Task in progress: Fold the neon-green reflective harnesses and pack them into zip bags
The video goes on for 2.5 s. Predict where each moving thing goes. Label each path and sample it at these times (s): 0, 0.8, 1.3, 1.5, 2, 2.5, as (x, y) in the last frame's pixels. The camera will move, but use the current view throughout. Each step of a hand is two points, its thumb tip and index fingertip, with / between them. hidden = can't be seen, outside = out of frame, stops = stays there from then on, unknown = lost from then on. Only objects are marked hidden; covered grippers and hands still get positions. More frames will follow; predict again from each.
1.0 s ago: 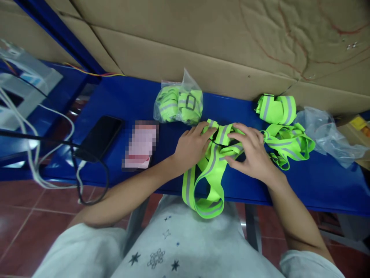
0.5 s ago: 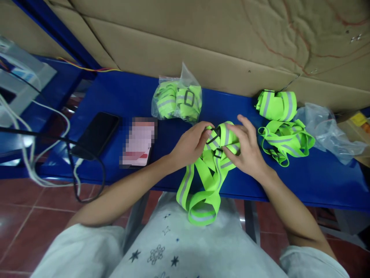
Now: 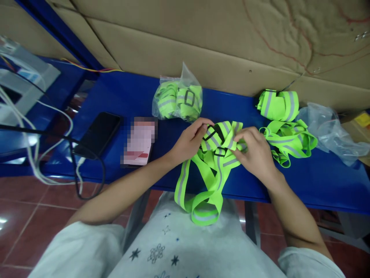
neon-green reflective harness with black buckle: (213, 164) (215, 166) (215, 169) (216, 168) (214, 171) (210, 173)
left hand: (208, 124)/(213, 125) (208, 124)/(213, 125) (221, 150)/(221, 133) (212, 142)/(212, 138) (214, 142)/(220, 134) (212, 143)/(214, 133)
right hand: (235, 146)/(235, 143) (228, 145)/(229, 128) (229, 146)/(235, 147) (234, 142)/(238, 147) (230, 147)/(234, 149) (219, 162)/(224, 159)

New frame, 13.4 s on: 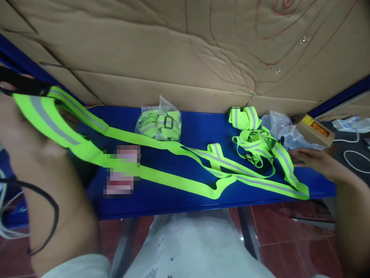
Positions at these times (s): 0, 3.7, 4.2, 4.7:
neon-green reflective harness with black buckle: (185, 158) (185, 163) (186, 165) (202, 171)
right hand: (294, 152)/(288, 152) (315, 167)/(324, 148) (297, 163)/(303, 158) (303, 154)/(311, 139)

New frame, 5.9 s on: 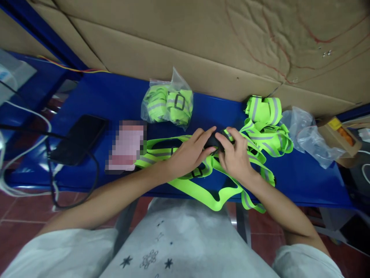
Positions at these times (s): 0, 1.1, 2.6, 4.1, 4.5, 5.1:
left hand: (214, 148)/(215, 129) (219, 155)/(216, 121) (220, 165)/(217, 166) (224, 169)/(222, 158) (221, 169)/(218, 164) (226, 179)/(227, 168)

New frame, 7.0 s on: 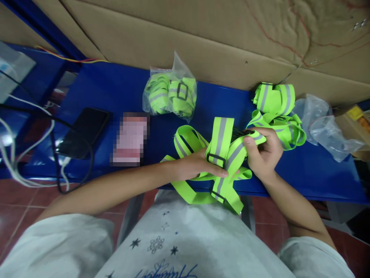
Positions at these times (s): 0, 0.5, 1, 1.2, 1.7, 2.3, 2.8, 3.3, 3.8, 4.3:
neon-green reflective harness with black buckle: (220, 158) (219, 161) (222, 161) (228, 159) (222, 161) (219, 162) (217, 165) (218, 162) stops
left hand: (232, 180)/(238, 168) (234, 187)/(235, 180) (233, 182)/(236, 168) (231, 183)/(239, 147) (230, 150)/(228, 145) (236, 165)/(230, 154) (232, 171)/(231, 161) (232, 166)/(228, 156) (233, 165)/(225, 159) (238, 182)/(236, 169)
right hand: (243, 137)/(247, 132) (244, 134)/(249, 135) (248, 129)/(252, 136) (258, 131)/(262, 133) (240, 146)/(249, 125) (235, 142)/(239, 144) (228, 165)/(230, 133) (231, 156)/(232, 127) (234, 149)/(234, 126) (236, 141)/(245, 151)

